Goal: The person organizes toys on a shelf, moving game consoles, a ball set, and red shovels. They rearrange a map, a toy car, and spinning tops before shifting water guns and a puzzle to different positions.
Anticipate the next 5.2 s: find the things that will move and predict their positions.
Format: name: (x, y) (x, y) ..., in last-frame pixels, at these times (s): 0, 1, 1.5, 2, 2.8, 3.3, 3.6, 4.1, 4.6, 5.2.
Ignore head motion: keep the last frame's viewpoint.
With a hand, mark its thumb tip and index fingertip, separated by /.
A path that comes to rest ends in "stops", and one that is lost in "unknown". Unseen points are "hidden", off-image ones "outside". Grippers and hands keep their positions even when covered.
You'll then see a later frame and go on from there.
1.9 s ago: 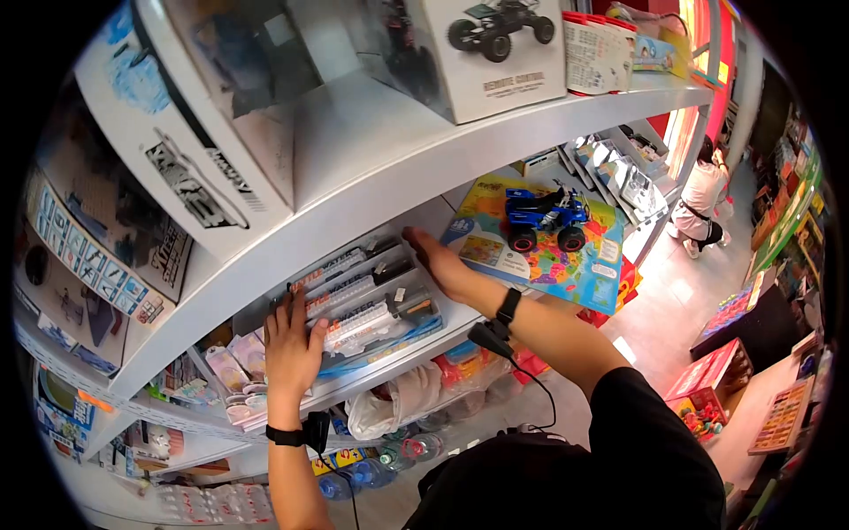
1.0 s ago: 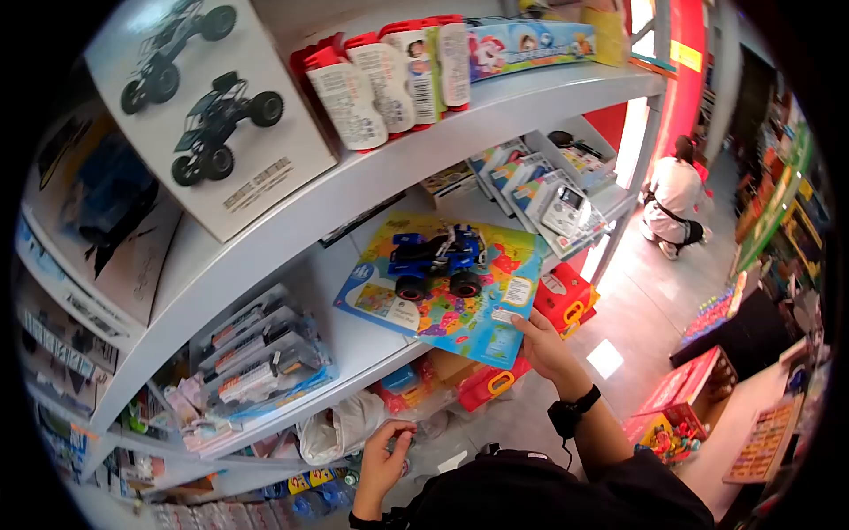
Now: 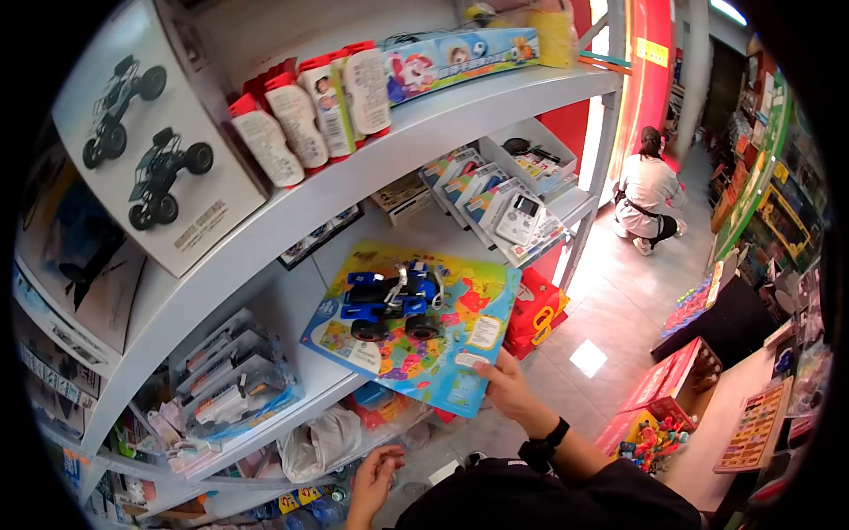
colorful map puzzle board: (414, 329) (446, 371) (477, 392) (450, 420) (305, 525) (385, 515) (499, 452) (469, 348) (470, 357) (468, 358)
blue toy quad bike: (393, 302) (458, 360) (355, 414) (273, 529) outside outside outside (377, 455) (414, 377) (448, 362)
left hand: (394, 459)/(398, 448) (436, 415)/(417, 354) (347, 475)/(324, 421) outside outside outside outside/(325, 529) (371, 457)/(369, 449) (401, 359)/(405, 360) (445, 337)/(436, 333)
right hand: (476, 364)/(470, 343) (556, 417)/(538, 393) (572, 413)/(555, 401) (581, 408)/(576, 387) outside/(371, 526) outside/(457, 525) (545, 450)/(541, 439) (486, 354)/(472, 352) (479, 375)/(473, 379) (589, 366)/(581, 368)

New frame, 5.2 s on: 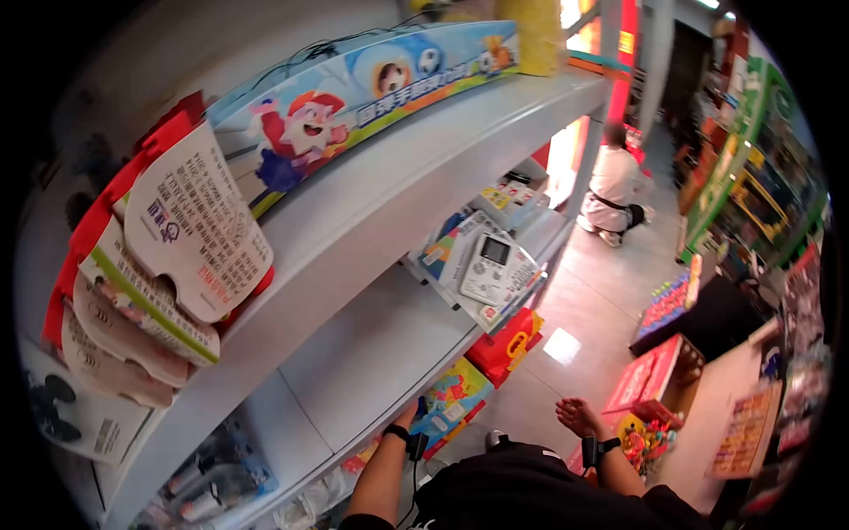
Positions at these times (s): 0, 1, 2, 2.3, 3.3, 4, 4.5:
black box of spinning tops: hidden hidden (265, 290) (269, 313) (276, 386) (266, 380) (261, 397)
left hand: (415, 386)/(404, 379) (269, 365)/(250, 344) (215, 304)/(200, 293) (233, 340)/(217, 322) outside/(262, 525) outside/(251, 514) outside/(259, 513)
right hand: (571, 398)/(563, 400) (499, 427)/(477, 430) (591, 399)/(578, 396) (562, 392)/(549, 392) (328, 389)/(321, 337) (317, 396)/(314, 364) (311, 406)/(310, 364)

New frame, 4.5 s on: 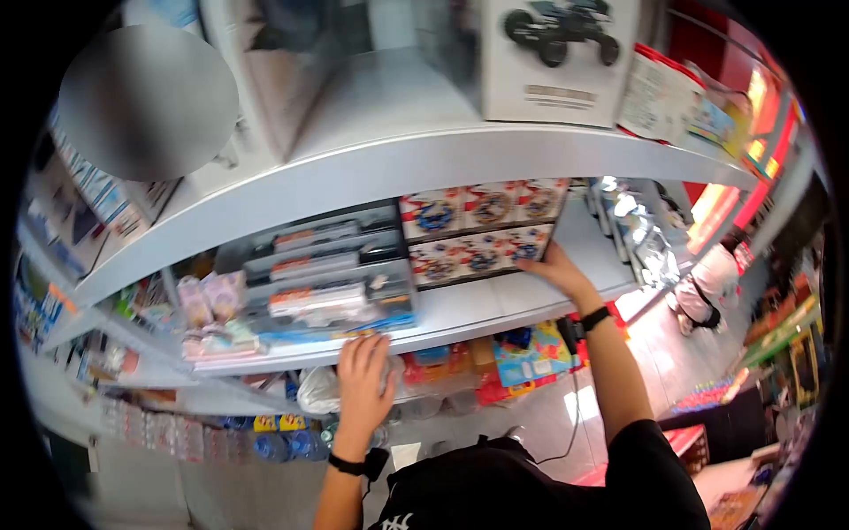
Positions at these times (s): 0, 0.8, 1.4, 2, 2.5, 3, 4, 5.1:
yellow toy box with clear window: hidden hidden hidden hidden hidden (568, 209) (605, 206) (578, 218)
left hand: (391, 375)/(387, 341) (386, 439)/(380, 419) (548, 384)/(554, 363) (544, 168)/(528, 159) (532, 186)/(516, 180) (555, 217)/(531, 214) (609, 201)/(598, 201) (594, 256)/(579, 248)
right hand: (518, 263)/(521, 236) (576, 302)/(583, 265) (665, 315)/(670, 301) (664, 290)/(669, 259) (659, 284)/(662, 255) stops

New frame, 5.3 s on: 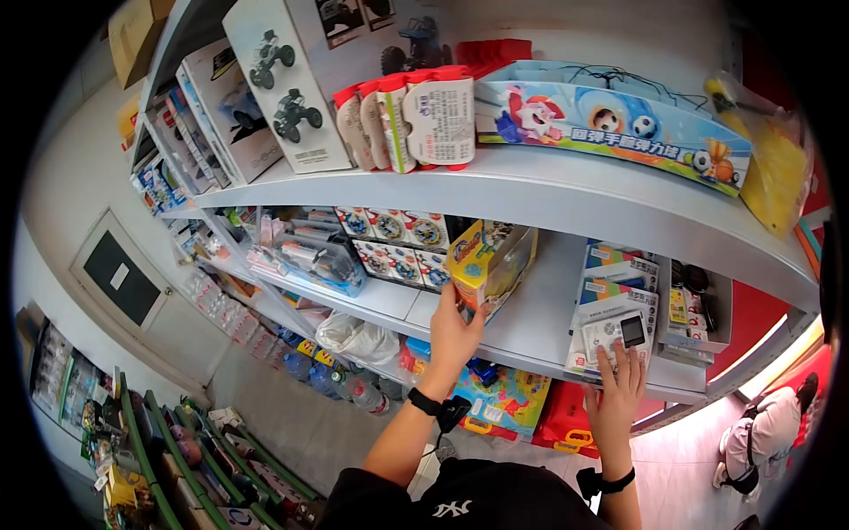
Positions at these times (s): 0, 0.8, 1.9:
left hand: (487, 303)/(467, 287) (496, 310)/(464, 290) (588, 306)/(579, 291)
right hand: (593, 387)/(604, 351) (594, 387)/(608, 353) (602, 373)/(655, 336)

